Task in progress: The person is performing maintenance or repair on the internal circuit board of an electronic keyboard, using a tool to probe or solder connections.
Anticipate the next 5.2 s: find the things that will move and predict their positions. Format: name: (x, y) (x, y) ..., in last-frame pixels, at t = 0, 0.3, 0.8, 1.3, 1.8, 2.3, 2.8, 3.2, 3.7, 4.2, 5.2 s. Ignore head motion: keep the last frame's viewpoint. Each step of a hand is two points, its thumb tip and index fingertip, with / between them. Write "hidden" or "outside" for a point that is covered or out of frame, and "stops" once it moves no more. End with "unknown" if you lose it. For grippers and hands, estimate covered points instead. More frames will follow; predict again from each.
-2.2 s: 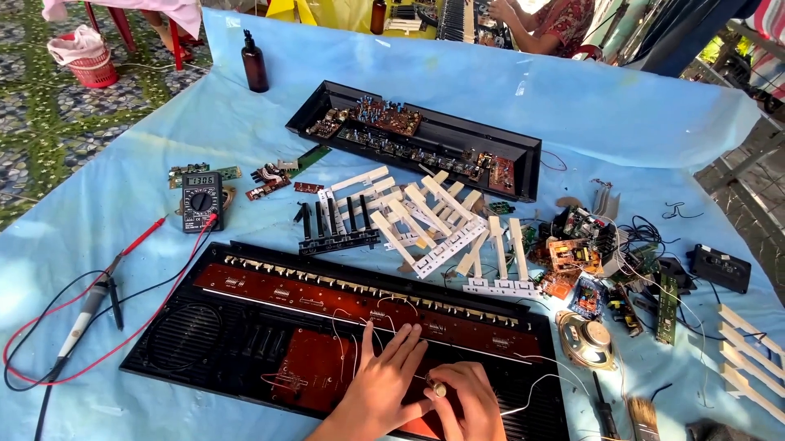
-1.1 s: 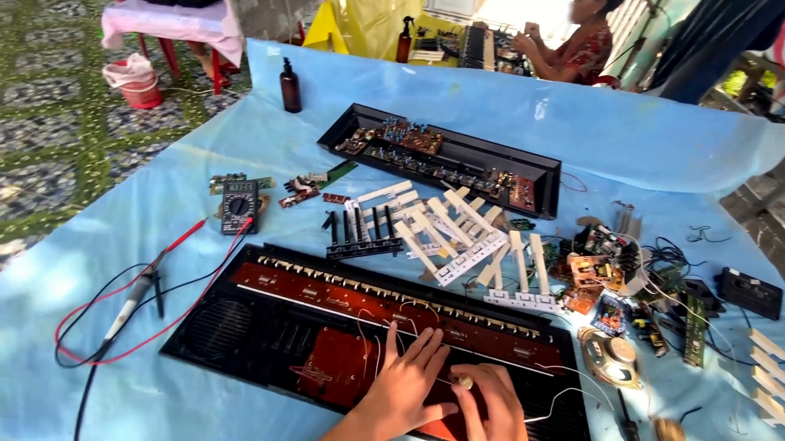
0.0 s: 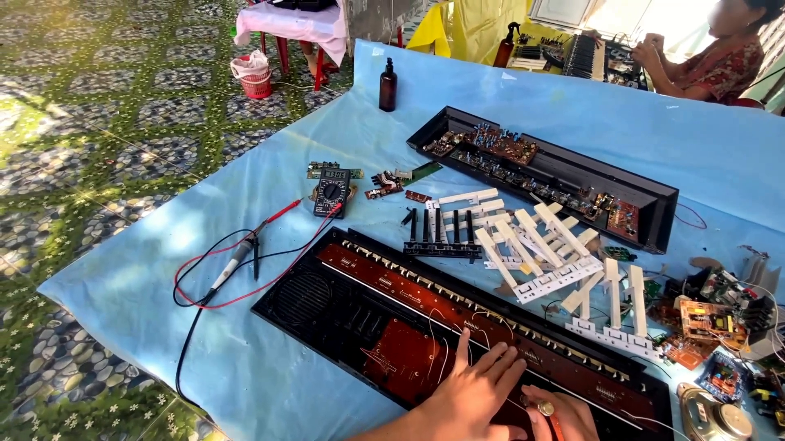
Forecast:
screwdriver with gold-capped handle: (540, 408) (540, 407) (552, 409) (572, 405) (570, 407) (577, 406) (572, 401) (562, 403) stops
left hand: (521, 434)/(521, 363) (524, 436)/(521, 362) outside/(522, 367) outside/(521, 366) outside/(522, 368) outside/(523, 369) outside/(521, 365) stops
right hand: (531, 407)/(523, 390) (533, 403)/(530, 389) (546, 413)/(540, 399) (567, 409)/(557, 395) (563, 409)/(559, 397) (573, 411)/(564, 406) (565, 402)/(555, 395) (553, 400)/(550, 386) stops

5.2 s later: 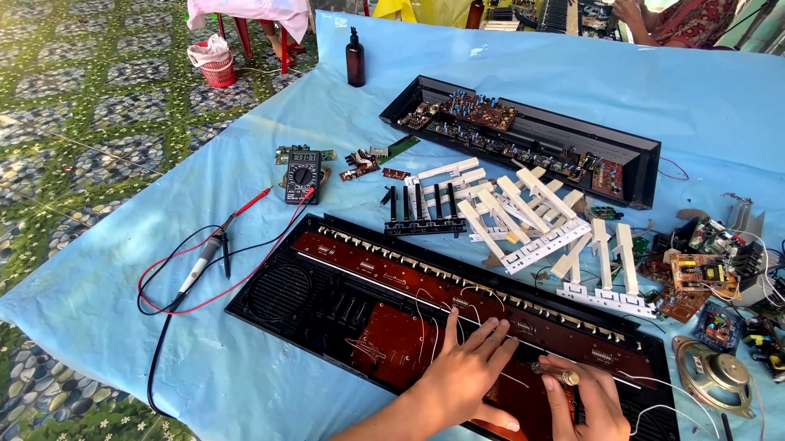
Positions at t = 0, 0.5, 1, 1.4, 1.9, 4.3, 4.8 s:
screwdriver with gold-capped handle: (558, 374) (578, 375) (572, 376) (570, 376) (567, 377) hidden hidden
left hand: (517, 428)/(514, 341) (518, 432)/(515, 343) (520, 433)/(516, 344) (521, 433)/(518, 343) (524, 438)/(520, 345) (522, 368)/(515, 345) (509, 357)/(510, 345)
right hand: (549, 372)/(548, 356) (570, 379)/(567, 361) (565, 381)/(561, 368) stops

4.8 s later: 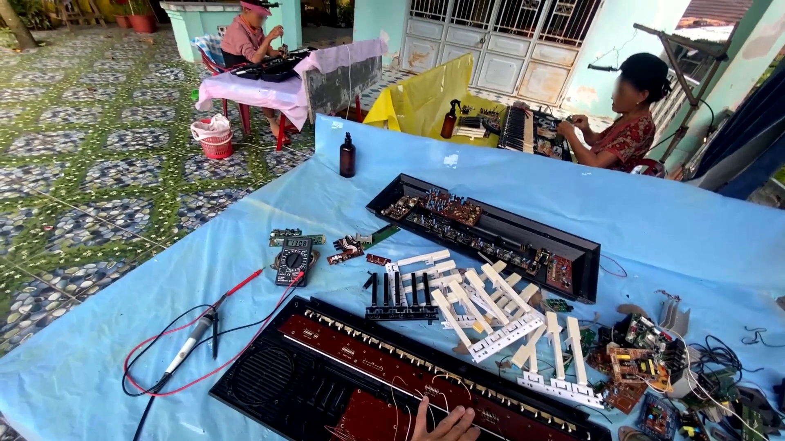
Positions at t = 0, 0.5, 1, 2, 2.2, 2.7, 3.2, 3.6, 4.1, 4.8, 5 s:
screwdriver with gold-capped handle: hidden outside (518, 422) (519, 439) (518, 438) (517, 439) outside outside (516, 440) (522, 437) (523, 438)

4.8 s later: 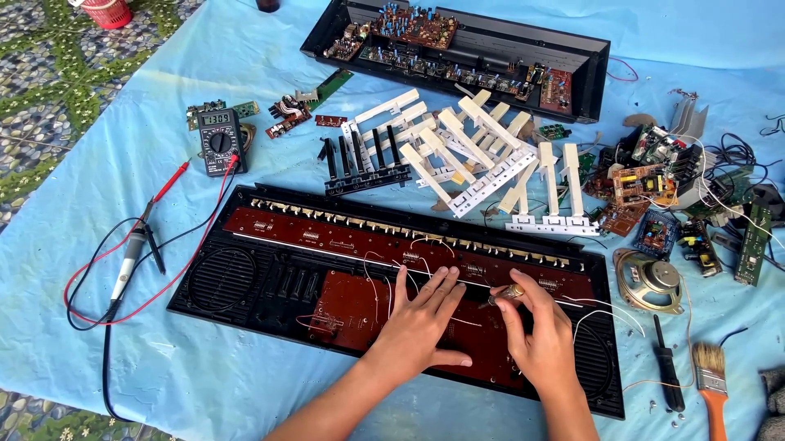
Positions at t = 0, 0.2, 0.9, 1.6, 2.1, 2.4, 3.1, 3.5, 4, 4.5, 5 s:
left hand: (473, 363)/(463, 286) (473, 364)/(463, 286) (471, 365)/(463, 286) (477, 356)/(462, 281) (478, 355)/(464, 282) (478, 339)/(464, 283) (472, 359)/(466, 284) (476, 364)/(467, 286) stops
right hand: (500, 304)/(514, 274) (501, 305)/(514, 275) (497, 313)/(511, 282) (494, 309)/(498, 286) (493, 309)/(500, 283) (498, 305)/(504, 277) (497, 308)/(502, 277) (506, 309)/(508, 274) (508, 310)/(511, 281) stops

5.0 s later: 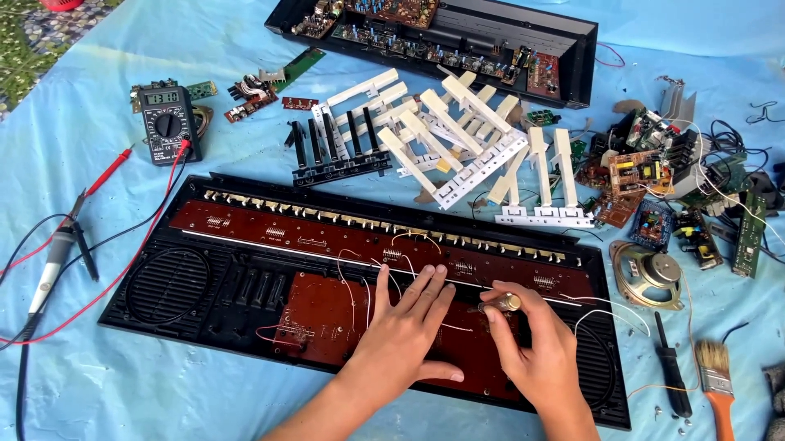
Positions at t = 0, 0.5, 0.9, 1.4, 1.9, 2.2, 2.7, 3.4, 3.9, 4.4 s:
screwdriver with gold-capped handle: (500, 303) (495, 308) (505, 305) (508, 307) (514, 310) (514, 311) (510, 310) (506, 316) (501, 318) (494, 313)
right hand: (492, 313)/(498, 284) (487, 317)/(489, 284) (498, 310)/(501, 285) (499, 311)/(502, 287) (501, 313)/(503, 288) (503, 313)/(505, 290) (497, 309)/(501, 296) (492, 319)/(493, 290) (488, 320)/(490, 290) (474, 320)/(486, 284)

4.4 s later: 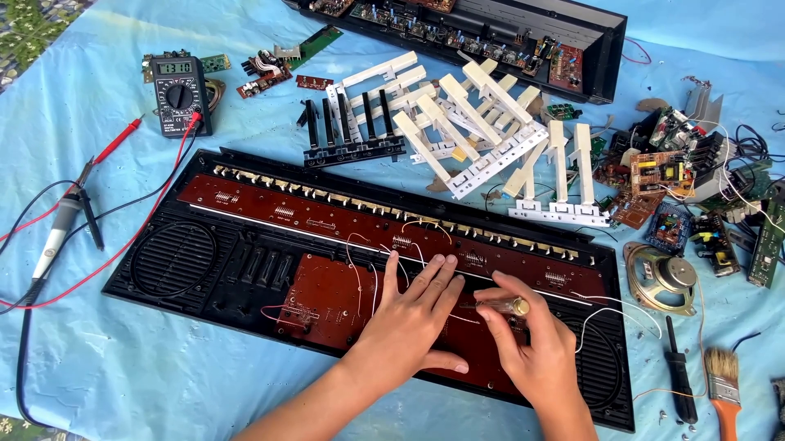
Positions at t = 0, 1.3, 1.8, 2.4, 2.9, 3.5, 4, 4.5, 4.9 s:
screwdriver with gold-capped handle: (505, 306) (540, 300) (537, 301) (540, 306) (535, 300) (528, 309) (526, 311) (522, 313) (511, 308)
right hand: (484, 313)/(499, 276) (523, 298)/(533, 279) (518, 300)/(528, 281) (525, 303)/(533, 283) (510, 303)/(532, 298) (511, 317)/(519, 317) (490, 319)/(525, 317) (492, 315)/(515, 312) (484, 318)/(499, 309)

